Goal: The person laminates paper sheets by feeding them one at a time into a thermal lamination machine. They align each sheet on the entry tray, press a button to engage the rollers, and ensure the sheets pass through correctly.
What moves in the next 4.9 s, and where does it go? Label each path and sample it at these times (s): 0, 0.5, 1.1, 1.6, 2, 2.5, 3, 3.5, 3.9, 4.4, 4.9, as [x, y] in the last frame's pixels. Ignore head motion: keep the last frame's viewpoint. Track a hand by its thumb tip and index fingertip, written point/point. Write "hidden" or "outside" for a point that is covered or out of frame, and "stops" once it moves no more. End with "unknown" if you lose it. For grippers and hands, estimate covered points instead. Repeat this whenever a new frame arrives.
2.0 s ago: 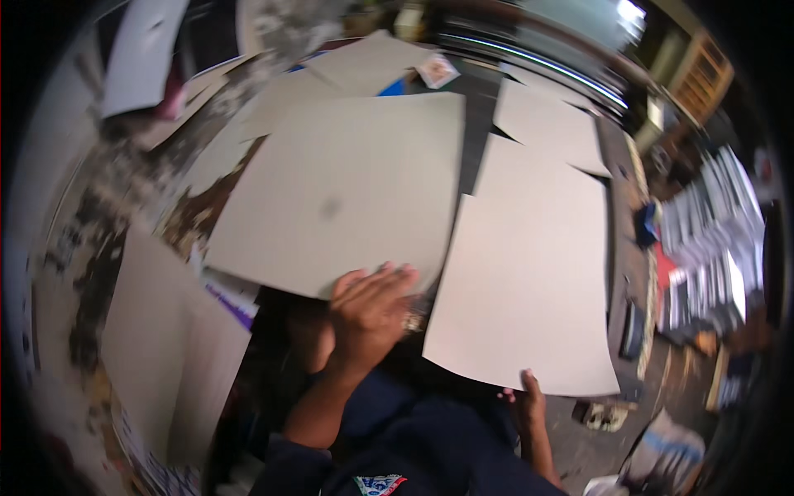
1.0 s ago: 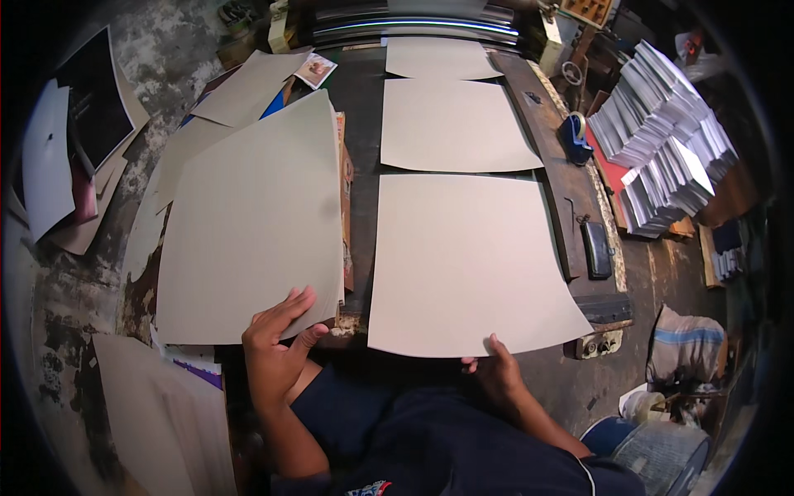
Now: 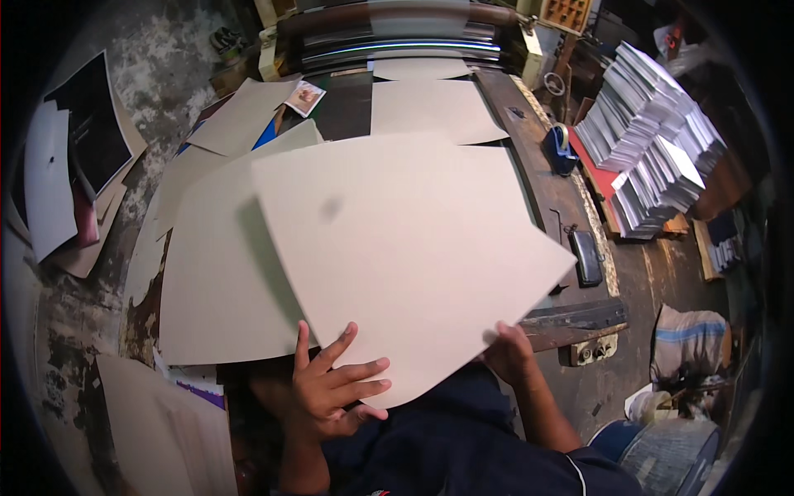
beige paper sheet: [403, 254] [460, 309] [475, 305] [484, 261] [487, 157] stops
beige paper sheet: [217, 267] [217, 267] [217, 267] [275, 234] [421, 218] [437, 274] [488, 302] [512, 284] [505, 260] [420, 78] [420, 78]
left hand: [392, 419]/[384, 384] [320, 339]/[309, 317] [307, 333]/[304, 317] [212, 334]/[220, 314] [366, 357]/[373, 350] [388, 413]/[399, 400] [382, 421]/[386, 414] [385, 374]/[387, 366] [379, 347]/[381, 307] [406, 337]/[407, 307] [316, 348]/[304, 321]
right hand: [502, 324]/[478, 315] [475, 378]/[460, 382] [475, 383]/[453, 382] [468, 338]/[451, 337] [562, 301]/[553, 296] [586, 270]/[603, 271] [575, 278]/[588, 269] [576, 283]/[589, 266] [584, 273]/[602, 264] [596, 350]/[604, 355] [600, 335]/[603, 349]

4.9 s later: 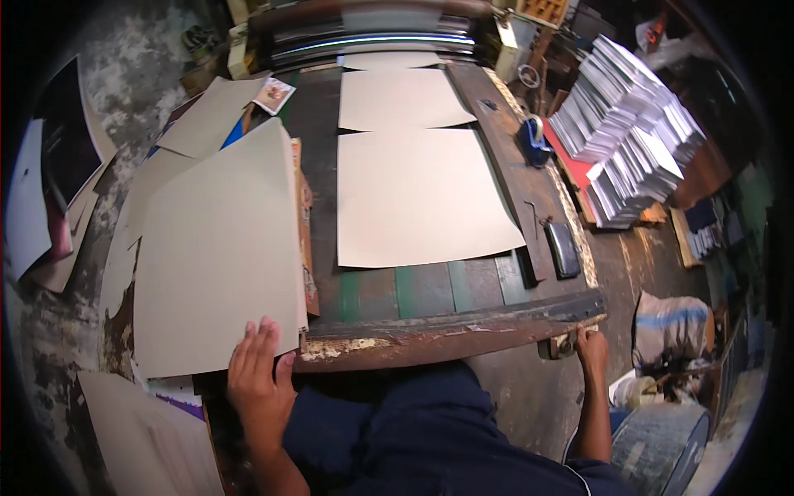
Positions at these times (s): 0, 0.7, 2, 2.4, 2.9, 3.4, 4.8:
beige paper sheet: [217, 254] [201, 239] [421, 202] [325, 51] stops
beige paper sheet: hidden hidden [193, 252] [360, 244] [433, 291] [430, 267] [390, 74]
beige paper sheet: hidden hidden hidden [211, 250] [211, 250] [211, 250] [438, 291]
left hand: [288, 355]/[274, 329] [229, 347]/[237, 350] [213, 348]/[231, 335] [344, 396]/[355, 380] [283, 346]/[272, 331] [296, 348]/[290, 338] [336, 362]/[366, 370]
right hand: [580, 326]/[584, 340] [422, 291]/[421, 306] [435, 261]/[423, 270] [449, 292]/[431, 290] [447, 365]/[433, 371] [447, 341]/[432, 348] [463, 374]/[446, 382]

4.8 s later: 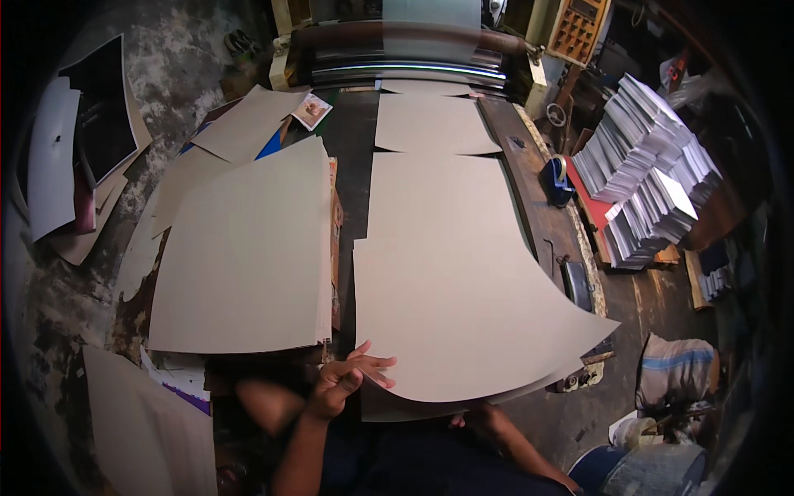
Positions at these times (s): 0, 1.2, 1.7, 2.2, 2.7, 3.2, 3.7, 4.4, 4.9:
beige paper sheet: [428, 409] [432, 167] stops
beige paper sheet: [459, 316] [443, 342] [440, 304] [420, 268] [390, 275] [383, 276] [469, 289] [447, 210] [434, 102]
beige paper sheet: [246, 254] [246, 254] [246, 254] [246, 254] [233, 253] [249, 254] [246, 247] [247, 240] [238, 236]
left hand: [358, 373]/[384, 384] [376, 406]/[395, 412] [390, 387]/[387, 361] [311, 349]/[295, 314] [302, 330]/[283, 329] [284, 305]/[271, 331] [305, 337]/[281, 336] [287, 342]/[283, 333] [246, 325]/[258, 331]
right hand: [471, 399]/[453, 406] [459, 395]/[449, 390] [471, 384]/[461, 373] [465, 336]/[452, 341] [466, 365]/[455, 374] [465, 367]/[451, 373] [457, 359]/[437, 367] [461, 276]/[444, 285] [448, 279]/[433, 275]

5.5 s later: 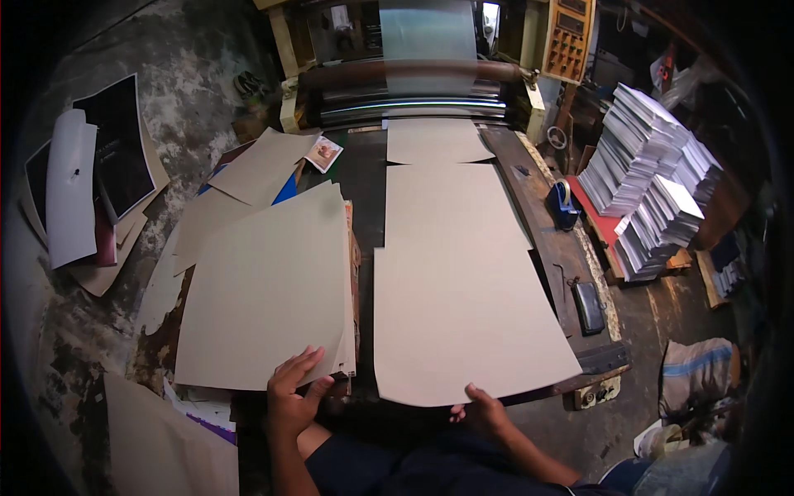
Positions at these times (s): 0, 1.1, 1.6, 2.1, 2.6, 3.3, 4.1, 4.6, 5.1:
beige paper sheet: [465, 322] [419, 134] stops
beige paper sheet: [264, 291] [313, 275] [441, 309] [468, 341] [452, 315] [421, 176] stops
beige paper sheet: hidden [200, 339] [200, 339] [270, 289] [251, 295] [272, 281] [471, 337] [466, 333] [436, 314]
beige paper sheet: hidden hidden hidden hidden hidden hidden [273, 290] [273, 291] [251, 300]
left hand: [336, 378]/[320, 352] [335, 382]/[339, 378] [371, 408]/[351, 364] [336, 376]/[326, 352] [319, 353]/[327, 350] [323, 371]/[337, 370] [342, 387]/[325, 358] [325, 368]/[323, 356] [319, 347]/[321, 363]
right hand: [471, 384]/[456, 396] [478, 343]/[469, 336] [484, 379]/[472, 381] [480, 416]/[465, 419] [490, 378]/[470, 385] [495, 364]/[480, 353] [484, 411]/[472, 416] [484, 411]/[469, 415] [497, 364]/[479, 368]

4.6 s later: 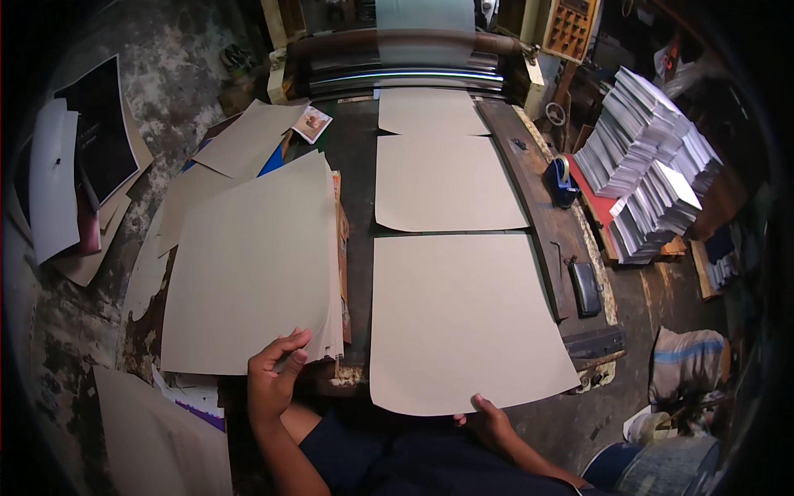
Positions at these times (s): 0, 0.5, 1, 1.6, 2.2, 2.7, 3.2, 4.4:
beige paper sheet: [462, 320] [428, 296] [438, 204] stops
beige paper sheet: [252, 270] [228, 281] [221, 277] [435, 308] [462, 339] [459, 290] [451, 252] [429, 141]
beige paper sheet: hidden hidden hidden [230, 276] [256, 287] [252, 271] [217, 275] [471, 329]
left hand: [308, 352]/[307, 339] [302, 329]/[306, 345] [294, 347]/[305, 341] [358, 389]/[343, 357] [310, 357]/[304, 338] [281, 331]/[274, 310] [275, 333]/[286, 323] [320, 363]/[305, 339]
right hand: [477, 393]/[461, 397] [490, 343]/[472, 347] [490, 339]/[477, 331] [480, 365]/[467, 366] [470, 402]/[453, 407] [477, 348]/[458, 356] [477, 318]/[466, 318] [481, 385]/[464, 393]

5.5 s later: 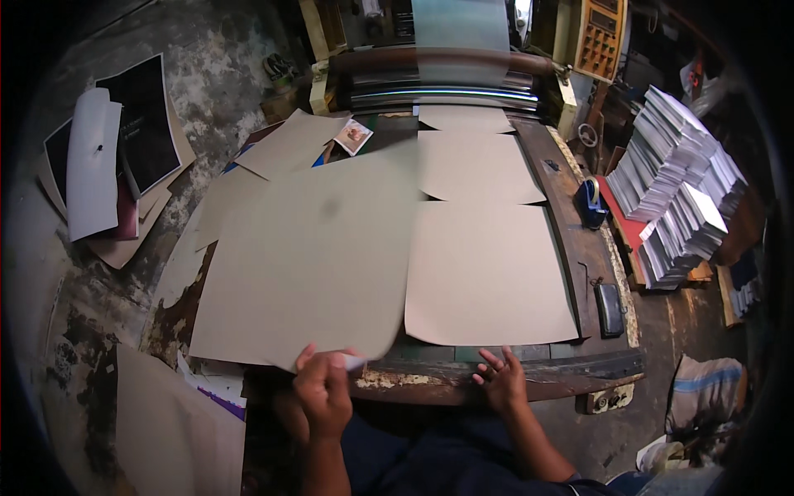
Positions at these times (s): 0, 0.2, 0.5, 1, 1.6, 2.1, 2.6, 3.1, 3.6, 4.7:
beige paper sheet: [310, 254] [422, 284] [483, 319] [478, 330] [478, 315] [451, 218] stops
beige paper sheet: hidden [248, 289] [248, 289] [300, 276] [287, 269] [267, 269] [278, 267] [274, 264] [274, 261] [490, 274]
beige paper sheet: hidden hidden hidden hidden hidden hidden hidden hidden [338, 321] [287, 264]
left hand: [338, 357]/[349, 364] [397, 399]/[393, 401] [378, 370]/[348, 357] [348, 338]/[343, 351] [350, 353]/[335, 335] [321, 345]/[325, 333] [343, 345]/[342, 350] [354, 353]/[344, 343] [271, 332]/[282, 332] [331, 345]/[331, 336]
right hand: [511, 347]/[497, 345] [518, 351]/[499, 336] [507, 379]/[495, 385] [502, 403]/[491, 411] [508, 385]/[488, 393] [491, 352]/[479, 345] [322, 166]/[323, 176] [389, 207]/[395, 195] [508, 275]/[507, 269] [479, 331]/[468, 339]

